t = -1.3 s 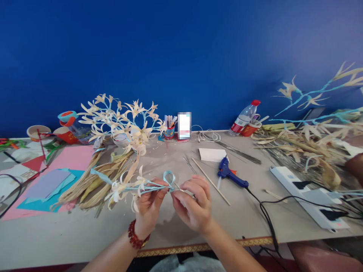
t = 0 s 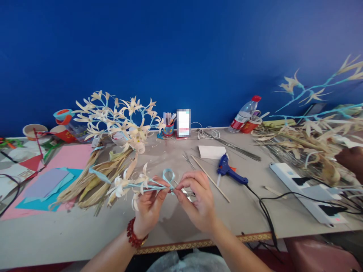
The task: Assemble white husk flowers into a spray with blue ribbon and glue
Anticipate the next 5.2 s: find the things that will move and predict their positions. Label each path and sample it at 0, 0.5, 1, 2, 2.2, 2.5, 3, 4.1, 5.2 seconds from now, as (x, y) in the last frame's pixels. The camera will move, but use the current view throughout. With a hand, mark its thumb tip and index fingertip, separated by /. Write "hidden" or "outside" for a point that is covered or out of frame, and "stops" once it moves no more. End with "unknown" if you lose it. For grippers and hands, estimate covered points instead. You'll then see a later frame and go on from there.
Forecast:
white husk flower sprig with blue-wrapped stem: (142, 185) (143, 188) (143, 185) (143, 188) (143, 189) (143, 189) (147, 183) (145, 190) (151, 176)
left hand: (166, 189)/(171, 188) (169, 192)/(173, 191) (168, 191)/(172, 192) (171, 196)/(174, 198) (171, 200)/(175, 203) (172, 202)/(175, 205) (171, 193)/(174, 195) (172, 198)/(175, 199) (172, 186)/(173, 186)
right hand: (180, 188)/(178, 190) (177, 189)/(180, 192) (188, 186)/(188, 185) (182, 198)/(183, 201) (182, 205)/(180, 203) (181, 208)/(179, 204) (185, 190)/(183, 192) (181, 187)/(181, 196) (185, 184)/(190, 182)

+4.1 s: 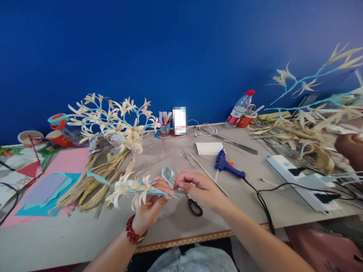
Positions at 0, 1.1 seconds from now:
white husk flower sprig with blue-wrapped stem: (142, 189) (148, 175)
left hand: (170, 195)/(172, 196) (169, 184)/(170, 184)
right hand: (178, 184)/(178, 193) (182, 181)/(187, 179)

